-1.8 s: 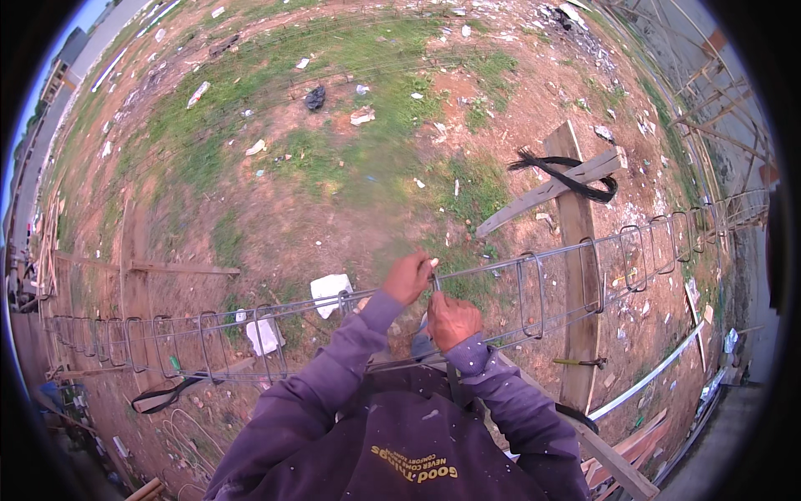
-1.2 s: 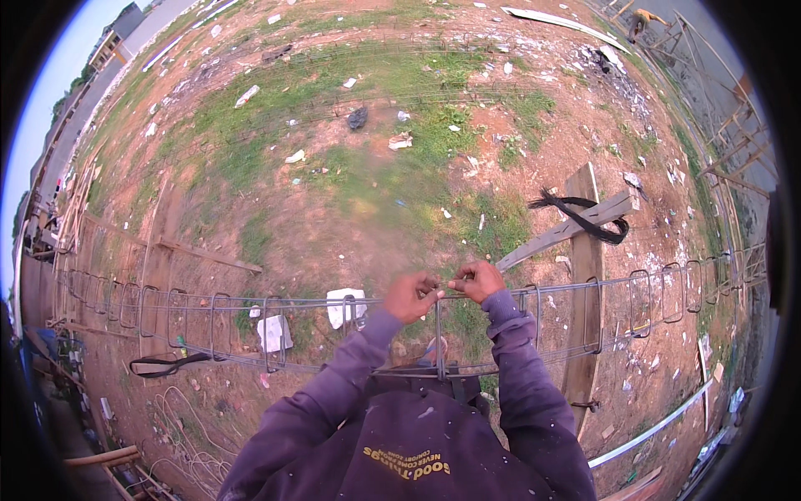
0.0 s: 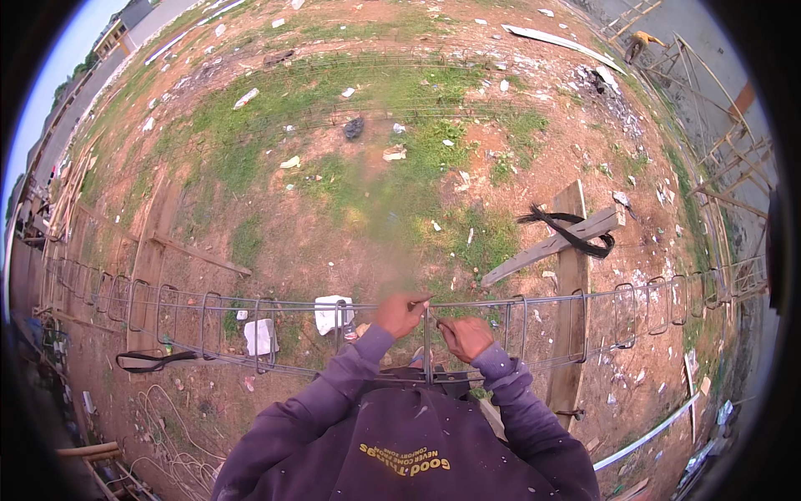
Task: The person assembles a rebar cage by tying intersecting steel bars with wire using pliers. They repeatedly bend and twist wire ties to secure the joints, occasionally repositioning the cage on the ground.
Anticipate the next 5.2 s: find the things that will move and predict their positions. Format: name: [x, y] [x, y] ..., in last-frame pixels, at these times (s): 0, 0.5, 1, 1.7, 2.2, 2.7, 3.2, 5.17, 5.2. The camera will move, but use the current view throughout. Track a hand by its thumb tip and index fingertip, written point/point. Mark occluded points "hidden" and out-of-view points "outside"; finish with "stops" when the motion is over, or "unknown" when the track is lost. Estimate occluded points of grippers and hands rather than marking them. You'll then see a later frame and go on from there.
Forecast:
green-handled pliers: [568, 413] [568, 413] [568, 413] [554, 414] [636, 405] [490, 281] [454, 267] hidden hidden
thin tie wire: [429, 309] [433, 287] [430, 308] [421, 301] [426, 296] [424, 301] [421, 301] hidden hidden
left hand: [425, 307]/[426, 298] [432, 304]/[425, 288] [426, 302]/[424, 297] [425, 299]/[421, 297] [428, 300]/[425, 289] [427, 315]/[423, 282] [424, 314]/[419, 276] [492, 286]/[481, 287] [490, 283]/[479, 284]
right hand: [443, 334]/[444, 328] [427, 275]/[437, 268] [434, 330]/[437, 326] [570, 406]/[578, 408] [631, 430]/[637, 413] [484, 280]/[502, 264] [461, 261]/[450, 254] [451, 300]/[453, 279] [448, 297]/[450, 278]

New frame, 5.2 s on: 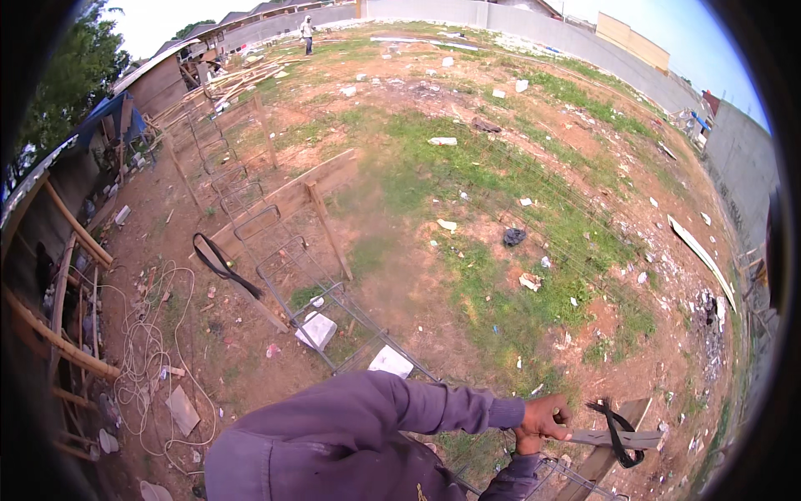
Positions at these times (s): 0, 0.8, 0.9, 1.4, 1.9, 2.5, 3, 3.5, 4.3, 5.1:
green-handled pliers: hidden hidden hidden [535, 397] [534, 391] [552, 447] [529, 456] [490, 497] [471, 481] [471, 481]
thin tie wire: hidden hidden hidden hidden hidden hidden [473, 424] [362, 404] [320, 414] [316, 350]
left hand: [566, 434]/[556, 430] [598, 386]/[577, 378] [596, 387]/[576, 383] [587, 392]/[572, 398] [579, 388]/[568, 389] [514, 438]/[527, 426] [473, 419]/[475, 425] [366, 400]/[370, 406] [311, 414]/[319, 416] [293, 356]/[297, 354]
right hand: [510, 423]/[522, 411] [534, 379]/[536, 381] [530, 382]/[533, 385] [520, 384]/[524, 388] [505, 381]/[510, 379] [569, 440]/[560, 441] [531, 457]/[551, 433] outside/[511, 493] [331, 418]/[331, 414] [330, 350]/[329, 346]

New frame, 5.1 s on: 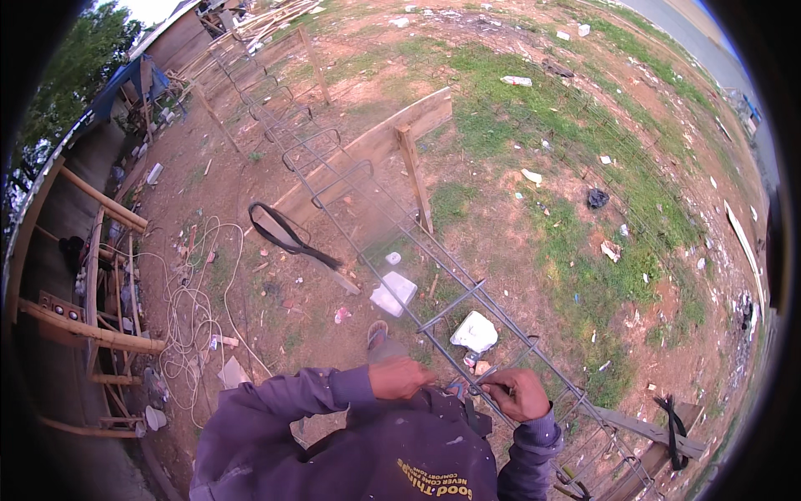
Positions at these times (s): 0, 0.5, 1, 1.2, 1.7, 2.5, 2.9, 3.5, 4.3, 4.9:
steel rebar cage: [407, 257] [407, 257] [407, 257] [407, 257] [407, 257] [407, 257] [407, 257] [407, 257] [407, 257] [249, 78]
thin tie wire: [461, 382] [412, 303] [401, 278] [404, 270] [395, 254] [314, 223] [220, 225] [214, 163] [242, 85] hidden
left hand: [425, 386]/[427, 381] [381, 238]/[395, 220] [401, 233]/[432, 221] [406, 232]/[430, 224] [408, 235]/[425, 227] [210, 225]/[209, 224] [250, 375]/[252, 372] [184, 236]/[185, 238] [232, 87]/[229, 94] [235, 80]/[236, 87]
right hand: [488, 389]/[484, 381] [405, 306]/[409, 310] [400, 276]/[402, 284] [403, 268]/[406, 275] [392, 247]/[399, 256] [316, 218]/[318, 221] [220, 218]/[225, 221] [212, 162]/[214, 165] [239, 85]/[245, 85] [241, 85]/[243, 85]

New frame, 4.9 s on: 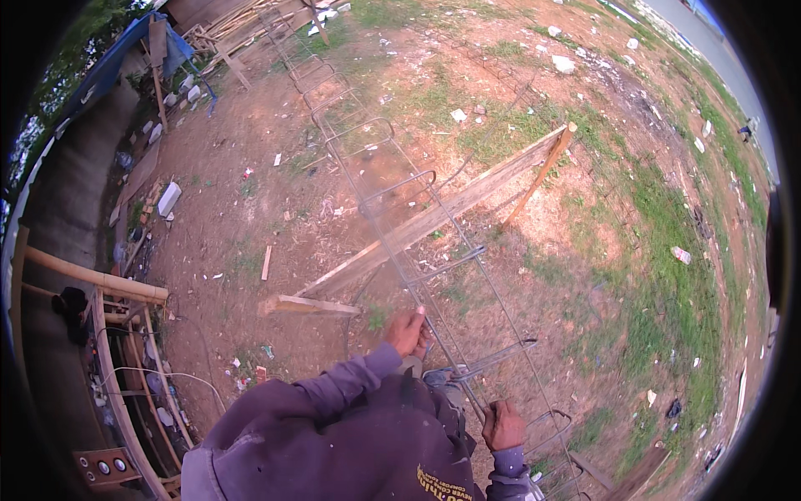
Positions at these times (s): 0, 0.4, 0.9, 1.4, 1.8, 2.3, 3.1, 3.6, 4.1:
steel rebar cage: [491, 357] [492, 355] [480, 344] [483, 350] [482, 364] [523, 427] [542, 463] stops
thin tie wire: hidden hidden hidden hidden hidden hidden [485, 468] [486, 451] [492, 448]
left hand: [424, 306]/[426, 330] [437, 317]/[434, 334] [434, 318]/[431, 336] [435, 318]/[433, 335] [423, 318]/[414, 333] [442, 324]/[420, 333] [481, 441]/[486, 436] [494, 441]/[500, 430] [501, 445]/[505, 440]
right hand: [486, 413]/[491, 411] [477, 411]/[481, 412] [479, 392]/[487, 388] [519, 363]/[524, 362] [517, 360]/[522, 358] [516, 360]/[524, 358] [484, 496]/[485, 491] [473, 464]/[469, 462] [483, 453]/[480, 444]

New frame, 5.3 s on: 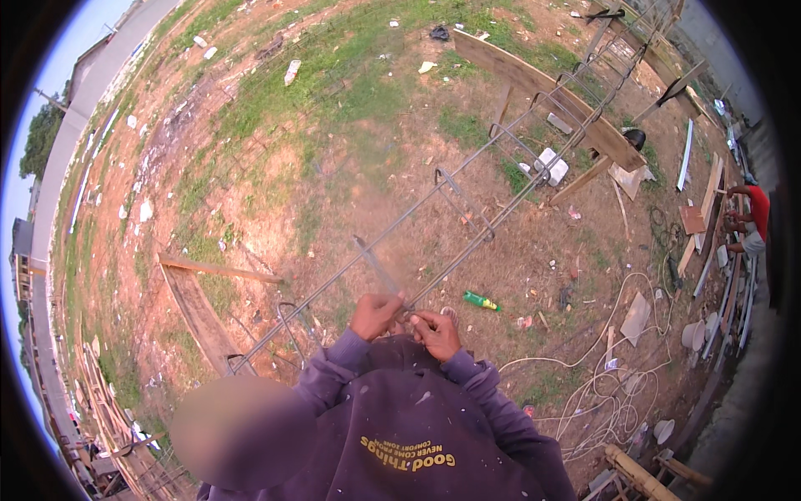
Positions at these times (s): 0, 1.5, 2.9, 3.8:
left hand: [403, 292]/[400, 317] [412, 296]/[410, 315] [403, 302]/[395, 317] [637, 163]/[631, 157]
right hand: [413, 319]/[405, 319] [433, 325]/[430, 315] [418, 328]/[413, 336] [605, 285]/[600, 288]

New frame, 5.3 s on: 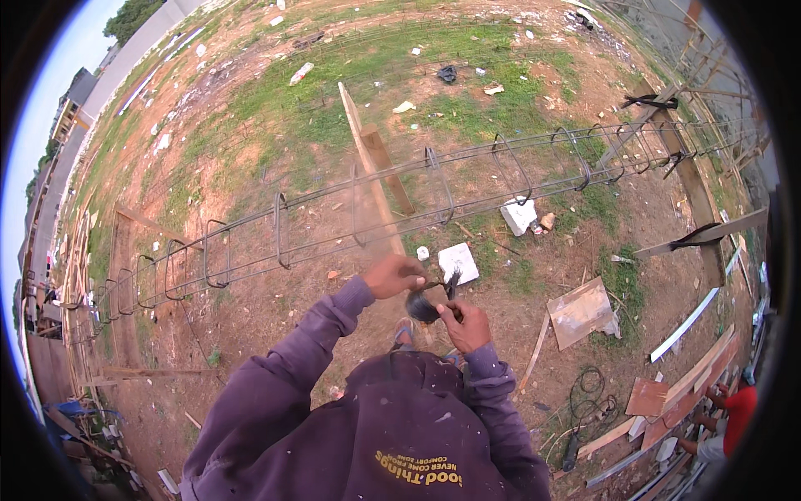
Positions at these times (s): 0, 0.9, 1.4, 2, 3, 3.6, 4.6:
thin tie wire: [433, 291] [364, 352] [317, 424] [228, 353] [384, 361] [379, 384] [410, 397]
left hand: [424, 283]/[425, 281] [363, 353]/[366, 351] [277, 397]/[313, 372] [215, 355]/[245, 360] [352, 353]/[363, 327] [323, 341]/[360, 323] [198, 356]/[218, 374]
right hand: [445, 309]/[448, 309] [448, 287]/[454, 292] [313, 452]/[315, 441] [394, 435]/[391, 419] [393, 367]/[393, 363] [399, 392]/[395, 385] [427, 411]/[428, 411]

